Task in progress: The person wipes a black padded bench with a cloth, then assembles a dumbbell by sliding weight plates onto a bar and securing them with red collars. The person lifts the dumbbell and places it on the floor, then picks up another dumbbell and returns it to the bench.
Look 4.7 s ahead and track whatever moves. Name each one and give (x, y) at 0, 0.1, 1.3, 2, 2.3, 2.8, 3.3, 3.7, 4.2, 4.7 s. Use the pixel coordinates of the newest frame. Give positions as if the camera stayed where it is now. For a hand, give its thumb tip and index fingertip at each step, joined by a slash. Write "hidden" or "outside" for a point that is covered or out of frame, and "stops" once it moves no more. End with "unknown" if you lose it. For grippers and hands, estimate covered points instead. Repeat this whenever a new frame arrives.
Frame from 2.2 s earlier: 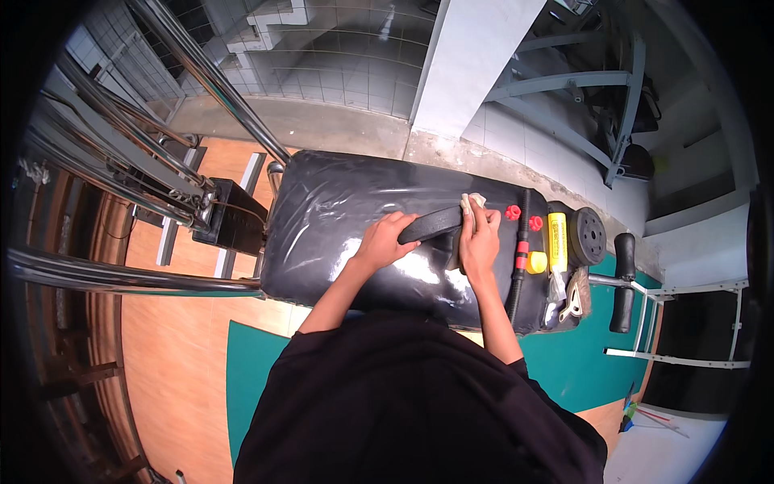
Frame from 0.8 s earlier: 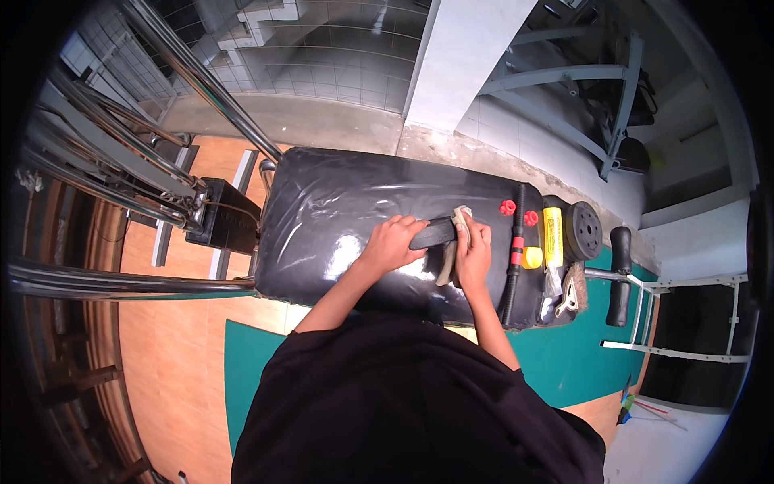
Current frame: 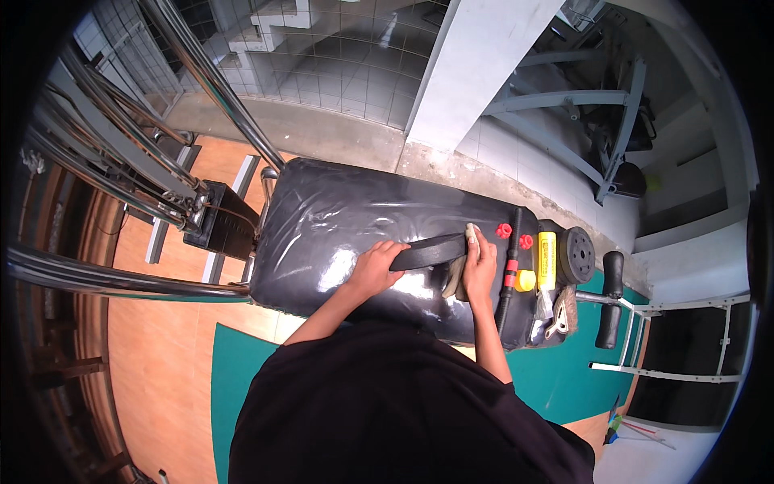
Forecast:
black weight plate: (429, 253) (428, 253) (426, 264) (406, 260) (412, 262) (405, 263) (415, 261) stops
beige cleaning cloth: (461, 265) (460, 260) (445, 322) (425, 231) (395, 288) (415, 228) (422, 312) (402, 234) (431, 325) (431, 240)
left hand: (404, 272)/(407, 246) (405, 272)/(409, 247) (409, 301)/(426, 286) (376, 283)/(369, 251) (375, 284)/(372, 254) (362, 254)/(372, 256) (379, 273)/(375, 256) (379, 272)/(372, 259) (376, 265)/(373, 244) (377, 266)/(372, 250)
right hand: (472, 240)/(474, 227) (465, 242)/(469, 229) (456, 300)/(459, 290) (420, 242)/(417, 220) (402, 304)/(396, 284) (413, 241)/(415, 222) (411, 298)/(404, 282) (406, 247)/(396, 227) (418, 313)/(400, 299) (424, 248)/(406, 232)

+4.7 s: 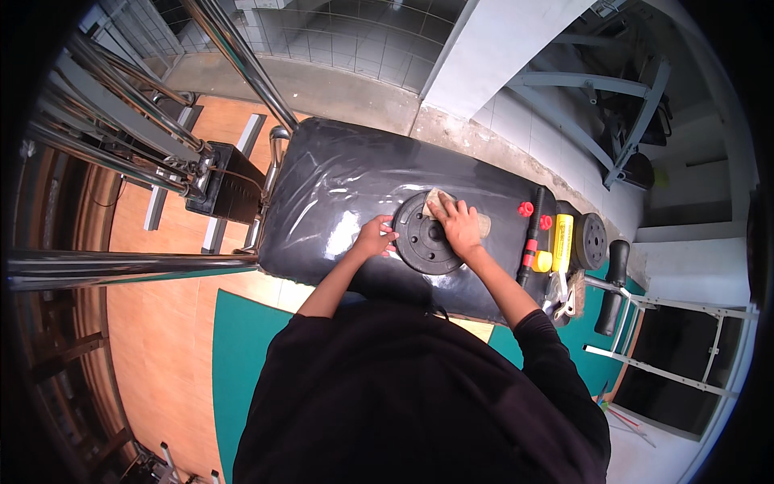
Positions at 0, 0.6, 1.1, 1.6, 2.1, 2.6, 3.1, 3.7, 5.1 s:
black weight plate: (433, 234) (433, 232) (430, 232) (432, 231) (432, 233) (433, 230) (426, 241) (492, 256) (591, 237)
beige cleaning cloth: (455, 213) (413, 277) (447, 241) (472, 239) (443, 276) (493, 258) (508, 252) stops
left hand: (396, 235)/(391, 218) (395, 234)/(390, 220) (395, 234)/(390, 219) (393, 233)/(388, 218) (391, 235)/(387, 220) (391, 231)/(382, 222) (390, 250)/(376, 249) (443, 224)/(423, 235) (584, 215)/(565, 201)
right hand: (447, 220)/(430, 202) (427, 288)/(410, 265) (440, 248)/(431, 224) (470, 234)/(462, 207) (447, 291)/(432, 267) (478, 231)/(487, 212) (429, 224)/(456, 225) (488, 263)/(502, 261) (593, 247)/(578, 269)

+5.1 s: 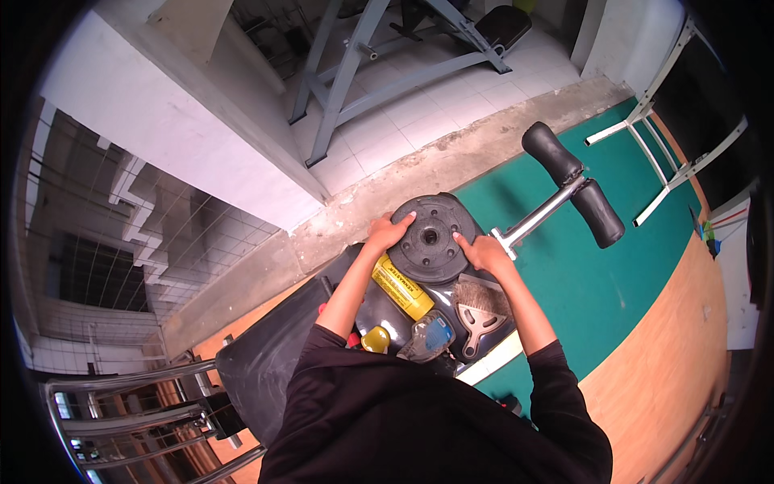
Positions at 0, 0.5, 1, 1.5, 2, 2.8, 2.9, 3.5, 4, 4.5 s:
black and red dumbbell bar: (352, 340) (352, 340) (352, 340) (352, 340) (356, 344) (318, 350) (317, 347) (325, 342) (304, 323) (261, 289)
clear spray bottle: (427, 338) (427, 338) (427, 338) (417, 348) (414, 345) (401, 367) (392, 368) (405, 362) (397, 361) (393, 399)
left hand: (414, 214)/(396, 216) (402, 230)/(385, 223) (324, 345)/(325, 339) (383, 385)/(387, 387) (396, 376)/(393, 374) (342, 386)/(349, 391) (338, 383)/(343, 386) (342, 381)/(345, 381) (323, 370)/(340, 363) (292, 351)/(307, 336)
right hand: (455, 233)/(477, 259) (463, 230)/(485, 241) (430, 332)/(440, 314) (413, 365)/(397, 333) (396, 358)/(390, 340) (372, 359)/(381, 351) (360, 355)/(371, 350) (362, 347)/(372, 336) (352, 353)/(369, 347) (354, 396)/(374, 392)

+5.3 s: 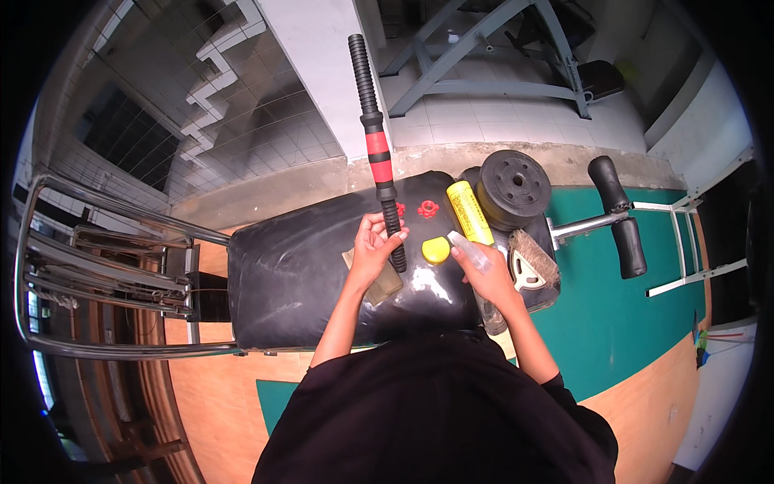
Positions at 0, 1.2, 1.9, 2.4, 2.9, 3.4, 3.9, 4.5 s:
beige cleaning cloth: (380, 281) (380, 281) (388, 258) (359, 226) (328, 229) (333, 221) (319, 245) (292, 290)
black and red dumbbell bar: (379, 157) (320, 226) (293, 274) (286, 278) (283, 276) (273, 277) stops
clear spray bottle: (483, 276) (464, 282) (491, 280) stops
left hand: (403, 235)/(391, 215) (330, 275)/(329, 279) (294, 305)/(289, 304) (284, 307)/(284, 293) (284, 308)/(292, 300) (282, 315)/(284, 313) (277, 311)/(283, 313) (280, 304)/(290, 313)
right hand: (456, 252)/(462, 261) (456, 292)/(474, 261) (368, 271)/(374, 245) (352, 227)/(348, 216) (325, 233)/(316, 227) (330, 222)/(326, 208) (321, 244)/(312, 231) (298, 292)/(281, 281)

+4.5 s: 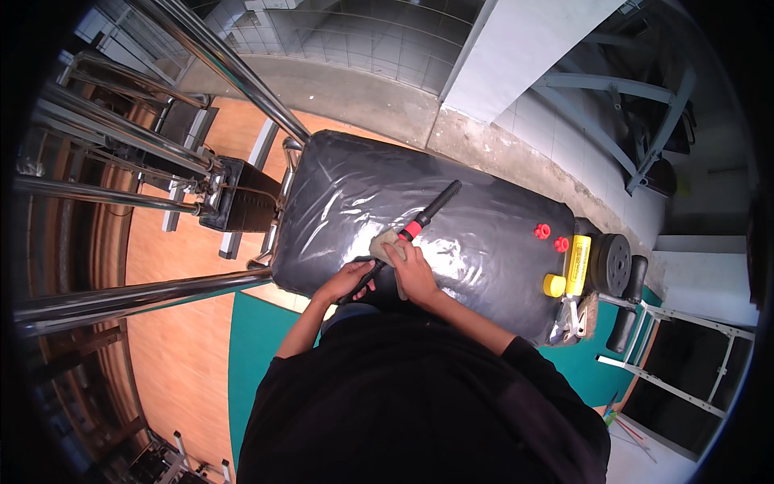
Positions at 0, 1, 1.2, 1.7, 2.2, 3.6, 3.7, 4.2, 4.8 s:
beige cleaning cloth: (389, 248) (397, 250) (456, 207) (401, 211) (458, 197) (432, 281) (445, 272) (428, 234) (463, 218)
black and red dumbbell bar: (404, 237) (414, 235) (416, 235) (384, 236) (386, 221) (437, 289) (430, 275) (422, 241) (417, 226)
left hand: (371, 263)/(376, 274) (389, 263)/(389, 268) (384, 264)/(391, 269) (365, 281)/(369, 272) (360, 262)/(369, 270) (409, 157)/(400, 196) (391, 151)/(385, 188) (340, 160)/(350, 196) (286, 161)/(301, 200)
right hand: (404, 259)/(390, 238) (411, 264)/(390, 250) (463, 213)/(458, 188) (414, 223)/(400, 201) (469, 187)/(462, 181) (426, 296)/(417, 256) (422, 284)/(421, 240) (411, 246)/(413, 225) (453, 223)/(467, 200)

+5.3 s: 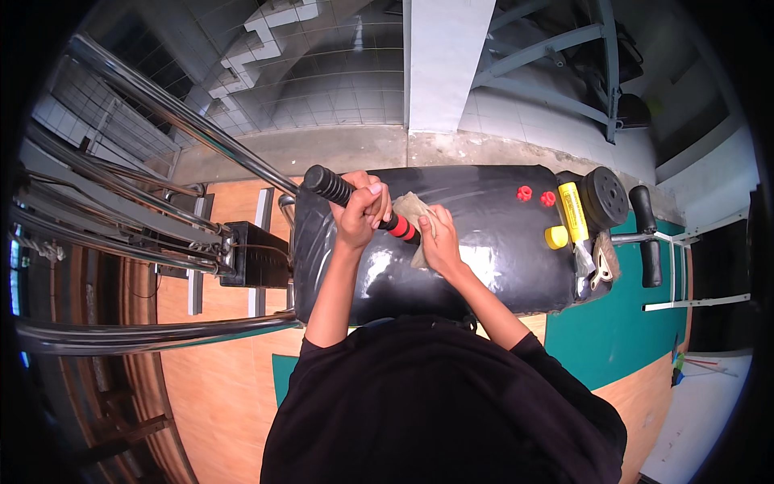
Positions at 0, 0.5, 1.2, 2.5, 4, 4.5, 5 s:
beige cleaning cloth: (414, 217) (420, 269) (456, 168) (440, 217) (421, 248) (420, 238) (468, 242)
black and red dumbbell bar: (403, 229) (408, 243) (409, 258) (400, 224) (371, 250) (398, 239) (399, 237)
left hand: (368, 183)/(354, 207) (427, 198)/(408, 212) (425, 177)/(432, 178) (329, 152)/(356, 181) (263, 224)/(273, 243) (293, 226)/(299, 244) (293, 223)/(300, 242)
right hand: (421, 217)/(419, 214) (422, 230)/(416, 240) (465, 165)/(450, 157) (442, 209)/(441, 196) (417, 240)/(417, 226) (425, 251)/(421, 228) (472, 241)/(473, 226)

